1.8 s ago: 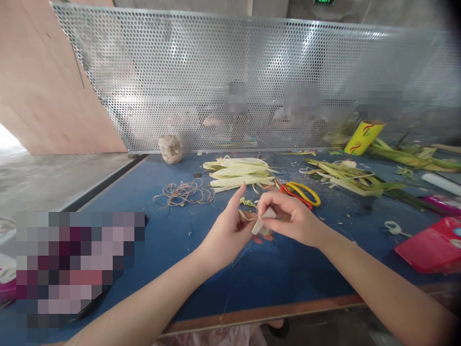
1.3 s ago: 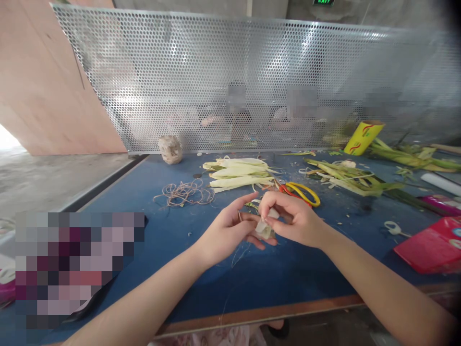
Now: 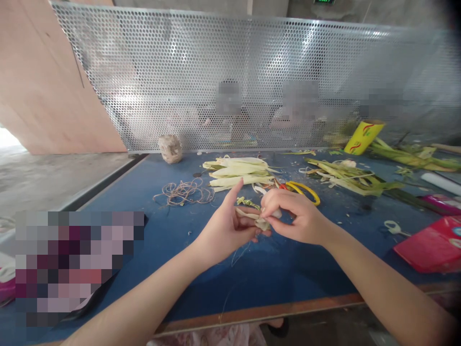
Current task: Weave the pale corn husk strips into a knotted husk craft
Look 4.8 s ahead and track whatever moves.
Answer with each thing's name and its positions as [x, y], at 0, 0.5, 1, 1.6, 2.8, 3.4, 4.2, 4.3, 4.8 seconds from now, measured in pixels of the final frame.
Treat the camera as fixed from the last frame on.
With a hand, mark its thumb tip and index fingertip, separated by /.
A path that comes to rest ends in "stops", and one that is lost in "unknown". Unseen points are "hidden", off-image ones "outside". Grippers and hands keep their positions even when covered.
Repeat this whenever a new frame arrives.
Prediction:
knotted pale corn husk strips: [262, 223] [264, 225] [262, 223] [258, 207] [260, 201] [267, 198] [263, 199] [262, 202] [257, 208]
left hand: [265, 233]/[243, 181] [264, 236]/[247, 183] [263, 234]/[249, 184] [261, 218]/[235, 173] [262, 220]/[212, 168] [267, 229]/[224, 170] [259, 230]/[261, 188] [271, 243]/[262, 192] [254, 211]/[246, 182]
right hand: [270, 217]/[269, 224] [273, 224]/[257, 212] [268, 227]/[253, 209] [269, 203]/[266, 177] [258, 215]/[254, 205] [268, 196]/[265, 187] [262, 202]/[256, 194] [259, 207]/[253, 198] [258, 220]/[252, 205]

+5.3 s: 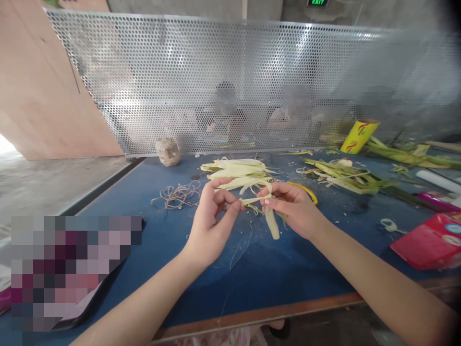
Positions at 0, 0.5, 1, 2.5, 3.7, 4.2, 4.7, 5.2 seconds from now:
knotted pale corn husk strips: [267, 202] [253, 222] [255, 209] [258, 207] [244, 209] [253, 212] stops
left hand: [241, 203]/[234, 183] [254, 209]/[230, 176] [242, 198]/[218, 179] [243, 201]/[236, 181] [246, 214]/[228, 169] [246, 214]/[235, 171] [250, 221]/[238, 176] [248, 221]/[238, 179]
right hand: [261, 203]/[259, 198] [250, 226]/[245, 229] [253, 210]/[245, 207] [256, 207]/[255, 205] [253, 214]/[250, 210] [263, 212]/[261, 220] [258, 222]/[249, 214] [265, 214]/[257, 219]

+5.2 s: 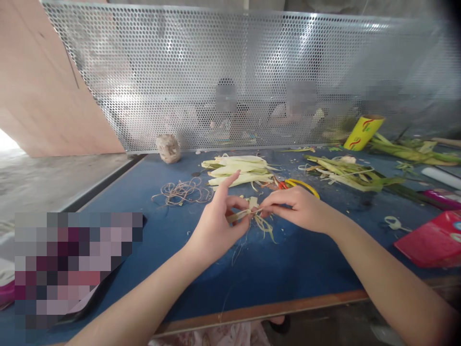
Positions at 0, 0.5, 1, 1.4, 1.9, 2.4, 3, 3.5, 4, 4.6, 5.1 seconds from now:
left hand: [249, 218]/[239, 175] [253, 225]/[242, 173] [256, 220]/[246, 180] [246, 211]/[241, 177] [253, 218]/[226, 178] [261, 217]/[233, 181] [256, 209]/[237, 176] [236, 194]/[236, 177] [252, 206]/[243, 183] [241, 200]/[228, 183] [254, 215]/[239, 178]
right hand: [266, 211]/[259, 216] [251, 219]/[244, 216] [255, 203]/[252, 209] [251, 210]/[247, 204] [250, 215]/[250, 216] [253, 212]/[248, 212] [255, 206]/[256, 210] [255, 209]/[256, 214] [255, 211]/[258, 224] [255, 204]/[251, 212] [256, 205]/[252, 194]

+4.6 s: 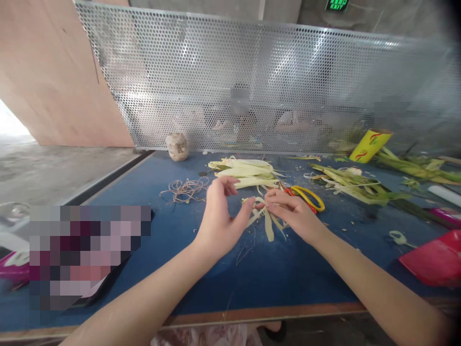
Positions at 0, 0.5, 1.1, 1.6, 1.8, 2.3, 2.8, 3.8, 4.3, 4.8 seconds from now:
left hand: [251, 202]/[239, 184] [263, 217]/[249, 180] [265, 217]/[250, 176] [262, 205]/[241, 182] [262, 208]/[242, 183] [257, 214]/[250, 184] [261, 216]/[248, 173] [265, 217]/[249, 175] [264, 213]/[239, 169] [260, 206]/[238, 171]
right hand: [264, 206]/[259, 215] [265, 208]/[261, 197] [271, 208]/[266, 194] [259, 219]/[270, 217] [260, 220]/[264, 221] [267, 216]/[265, 220] [267, 211]/[264, 215] [274, 210]/[272, 214] [269, 213]/[263, 206] [265, 212]/[258, 198]

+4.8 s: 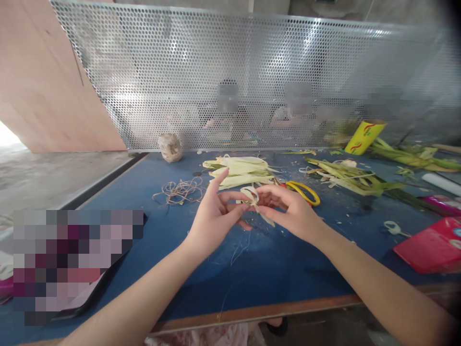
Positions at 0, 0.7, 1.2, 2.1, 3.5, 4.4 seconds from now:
knotted pale corn husk strips: [254, 203] [257, 211] [254, 213] [253, 211] [253, 214] [254, 208]
left hand: [251, 206]/[228, 170] [250, 215]/[239, 169] [248, 214]/[243, 173] [246, 213]/[236, 177] [250, 220]/[246, 189] [249, 216]/[241, 183]
right hand: [257, 210]/[250, 196] [258, 216]/[257, 209] [257, 216]/[254, 212] [255, 211]/[251, 208] [252, 217]/[254, 215] [252, 214]/[255, 205]

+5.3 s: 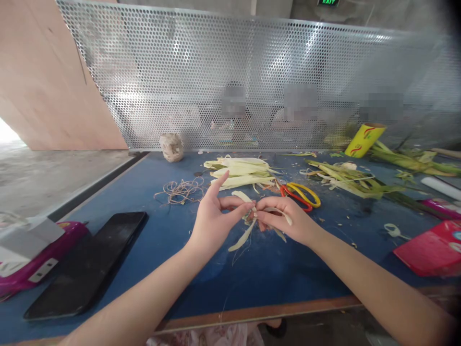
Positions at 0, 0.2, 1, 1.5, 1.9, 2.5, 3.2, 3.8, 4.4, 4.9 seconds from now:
left hand: [255, 205]/[229, 174] [255, 205]/[224, 170] [259, 215]/[235, 174] [258, 221]/[239, 178] [260, 221]/[238, 173] [259, 214]/[244, 178] [259, 213]/[240, 174] [253, 204]/[237, 178] [262, 215]/[242, 182] [258, 215]/[241, 185]
right hand: [252, 218]/[255, 224] [251, 220]/[260, 227] [257, 209]/[250, 195] [260, 209]/[249, 193] [261, 220]/[253, 190] [266, 217]/[256, 191] [270, 203]/[257, 194] [253, 212]/[256, 215] [253, 218]/[260, 220] [252, 219]/[252, 216]

